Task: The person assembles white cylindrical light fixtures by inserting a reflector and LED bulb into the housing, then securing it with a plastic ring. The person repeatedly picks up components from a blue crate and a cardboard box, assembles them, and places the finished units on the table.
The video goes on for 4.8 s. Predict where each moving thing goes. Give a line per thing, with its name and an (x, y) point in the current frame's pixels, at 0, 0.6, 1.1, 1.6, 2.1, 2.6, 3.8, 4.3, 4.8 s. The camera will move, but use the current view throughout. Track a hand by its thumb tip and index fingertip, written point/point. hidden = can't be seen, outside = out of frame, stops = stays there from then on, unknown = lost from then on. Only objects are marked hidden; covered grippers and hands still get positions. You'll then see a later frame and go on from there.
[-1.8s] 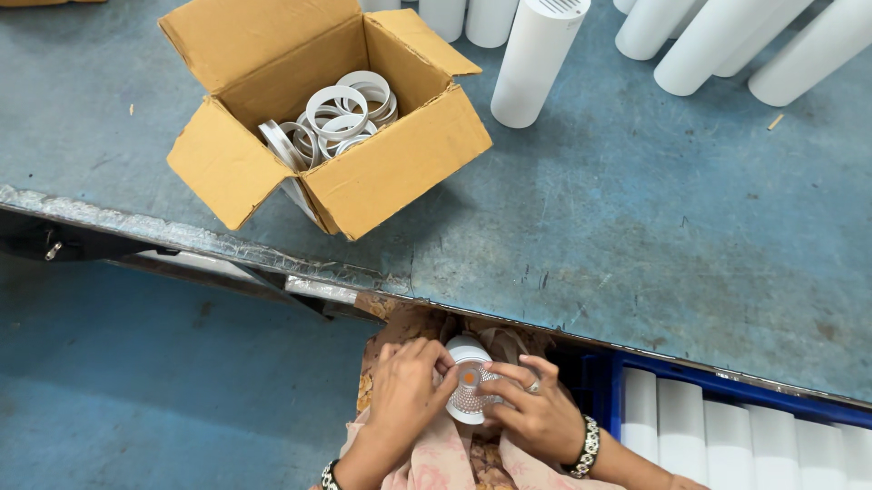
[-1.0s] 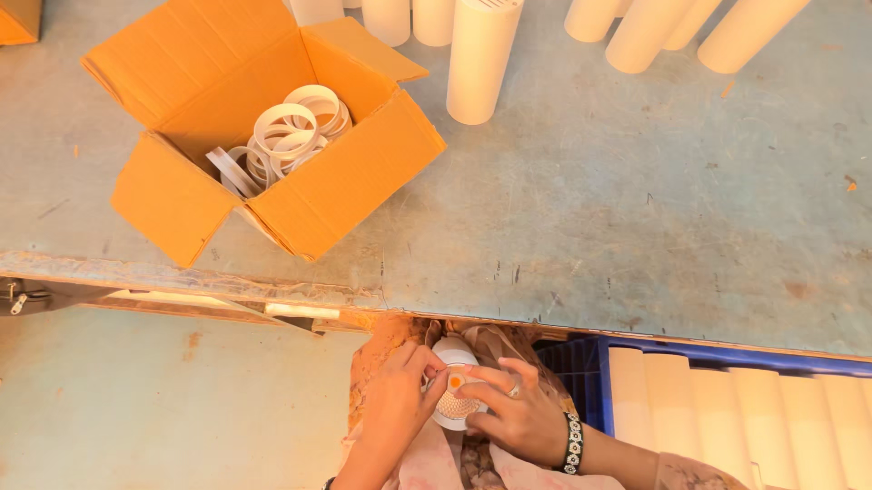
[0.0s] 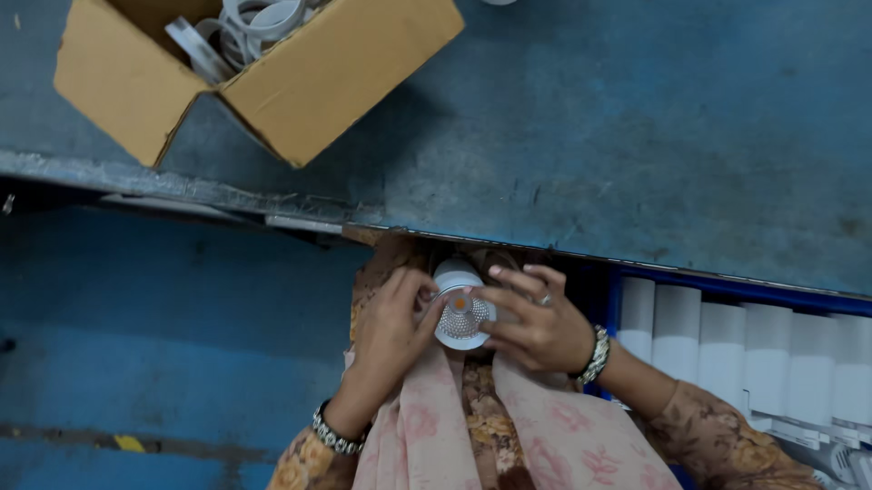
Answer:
white cylindrical light housing: (461, 299) (465, 293) (464, 277) (453, 290) (457, 292) (463, 300) (449, 287) stops
faceted silver reflector cup: (462, 316) (459, 291) (445, 273) (436, 286) (436, 287) (445, 295) (447, 288) stops
left hand: (447, 303)/(431, 297) (442, 292)/(430, 283) (444, 258)/(435, 257) (445, 290)/(454, 272) (437, 274)/(451, 262) (453, 297)/(463, 272) (437, 283)/(446, 256) (421, 288)/(405, 283) (446, 313)/(447, 260)
right hand: (492, 342)/(490, 332) (473, 350)/(480, 262) (451, 309)/(466, 238) (434, 315)/(450, 252) (441, 319)/(463, 254) (441, 326)/(464, 257) (430, 317)/(452, 252) (431, 311)/(453, 247) (431, 307)/(450, 249)

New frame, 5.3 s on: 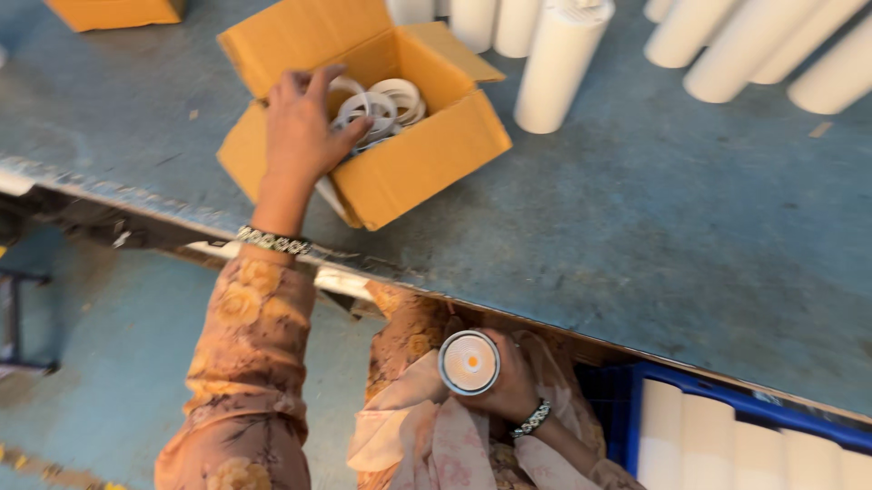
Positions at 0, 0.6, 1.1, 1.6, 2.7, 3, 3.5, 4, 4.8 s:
white cylindrical light housing: (470, 363) (512, 378) (641, 419) outside outside outside (757, 324) (590, 187) (621, 237)
faceted silver reflector cup: (470, 363) (492, 386) (501, 361) hidden outside stops
white plastic ring: (345, 103) (513, 377) (585, 368) (858, 482) outside outside (766, 270) hidden hidden
left hand: (375, 118)/(339, 57) (536, 431)/(511, 330) (645, 432)/(624, 330) outside (868, 412)/outside outside (807, 349)/(775, 231) (578, 174)/(526, 142) (563, 278)/(542, 225)
right hand: (455, 394)/(479, 336) (495, 405)/(516, 333) (735, 451)/(681, 423) outside outside outside (780, 367)/(739, 329) (647, 238)/(666, 224) (675, 299)/(703, 274)

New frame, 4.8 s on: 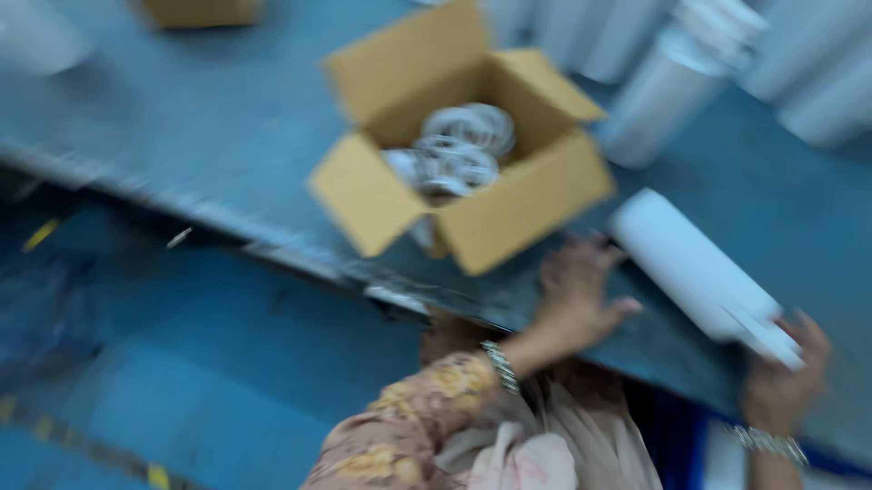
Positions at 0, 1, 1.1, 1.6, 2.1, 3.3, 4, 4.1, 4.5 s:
white cylindrical light housing: (698, 268) (605, 256) stops
right hand: (760, 342)/(788, 315) outside outside outside outside outside outside outside outside

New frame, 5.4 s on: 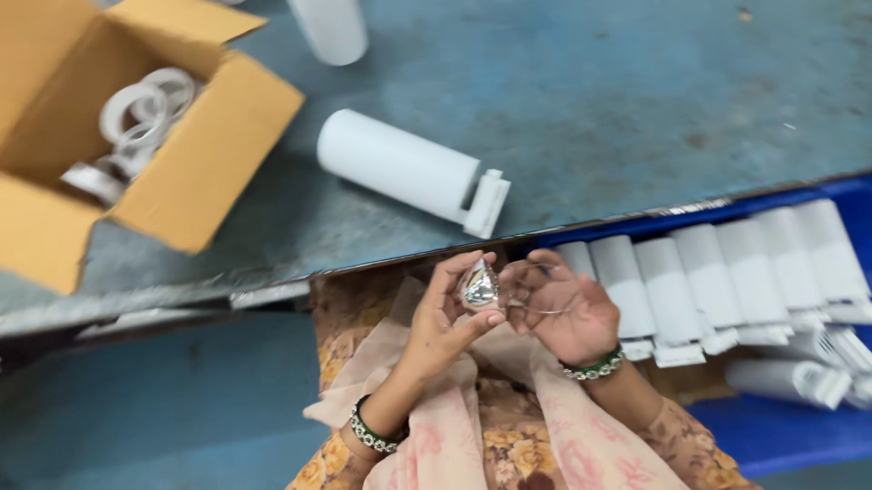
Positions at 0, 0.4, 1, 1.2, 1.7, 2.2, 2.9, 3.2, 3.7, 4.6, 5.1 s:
faceted silver reflector cup: (478, 286) (465, 319) (470, 328) (465, 327) (467, 327) (470, 332) (480, 329) (477, 300) (485, 325) (481, 328) (471, 302)
clear round lens cover: (548, 302) (484, 311) (486, 323) (482, 323) (470, 328) (468, 329) (479, 326) (476, 295) (482, 313) (475, 318) (470, 297)
left hand: (501, 317)/(478, 254) (486, 355)/(466, 284) (485, 365)/(471, 293) (484, 365)/(467, 292) (462, 350)/(453, 284) (460, 331)/(464, 294) (477, 340)/(461, 303) (462, 317)/(454, 279) (477, 336)/(473, 304) (490, 348)/(481, 308) (461, 301)/(462, 266)
right hand: (593, 275)/(536, 251) (504, 347)/(485, 286) (500, 354)/(480, 299) (493, 350)/(470, 297) (449, 361)/(471, 287) (478, 328)/(467, 296) (496, 320)/(491, 300) (513, 301)/(505, 276) (490, 325)/(488, 311) (500, 342)/(506, 322) (492, 293)/(479, 269)

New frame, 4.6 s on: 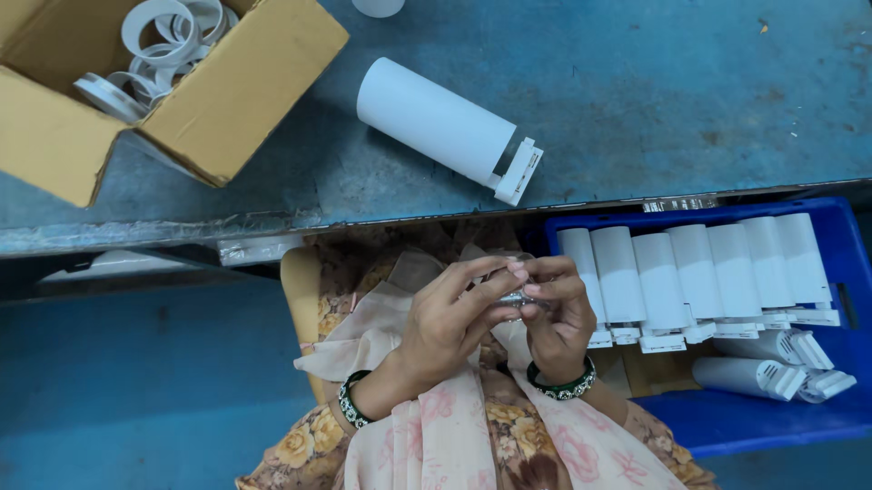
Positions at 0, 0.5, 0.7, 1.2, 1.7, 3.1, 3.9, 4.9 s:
white cylindrical light housing: (440, 124) (440, 124) (440, 124) (440, 124) (449, 114) (525, 334) (505, 356) (504, 349)
faceted silver reflector cup: (510, 291) (495, 270) (497, 264) (473, 260) (402, 238) (516, 337) (502, 356) (504, 353)
clear round lens cover: (507, 279) (495, 264) (500, 260) (475, 257) (407, 234) (516, 337) (502, 356) (504, 353)
white plastic ring: hidden hidden hidden hidden hidden (520, 333) (505, 357) (506, 353)
left hand: (519, 309)/(521, 266) (485, 268)/(489, 235) (480, 262)/(486, 230) (488, 298)/(487, 234) (407, 253)/(389, 203) (523, 392)/(529, 326) (489, 347)/(493, 317) (489, 338)/(496, 313)
right hand: (527, 306)/(533, 289) (520, 261)/(506, 239) (517, 258)/(508, 232) (483, 258)/(486, 232) (452, 165)/(482, 69) (488, 359)/(506, 287) (487, 370)/(514, 321) (518, 388)/(525, 368)

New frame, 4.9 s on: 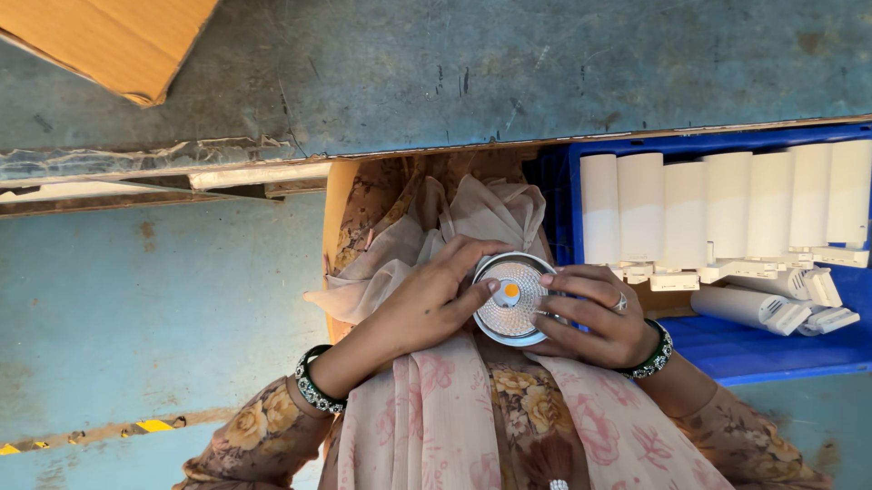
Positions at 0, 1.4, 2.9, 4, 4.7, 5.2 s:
white cylindrical light housing: (514, 298) (516, 285) (495, 268) (505, 216) (868, 417) (795, 355)
faceted silver reflector cup: (512, 298) (516, 285) (493, 270) hidden hidden hidden
clear round lens cover: (512, 298) (516, 285) (493, 270) hidden hidden hidden
white plastic ring: (515, 298) (515, 286) (494, 268) hidden hidden hidden
left hand: (495, 281)/(504, 251) (498, 277)/(494, 234) (490, 235)/(500, 231) (452, 167)/(462, 147) outside (796, 172)/outside
right hand: (526, 337)/(537, 315) (531, 325)/(538, 293) (506, 305)/(524, 287) (602, 243)/(569, 227) outside (819, 379)/(811, 393)

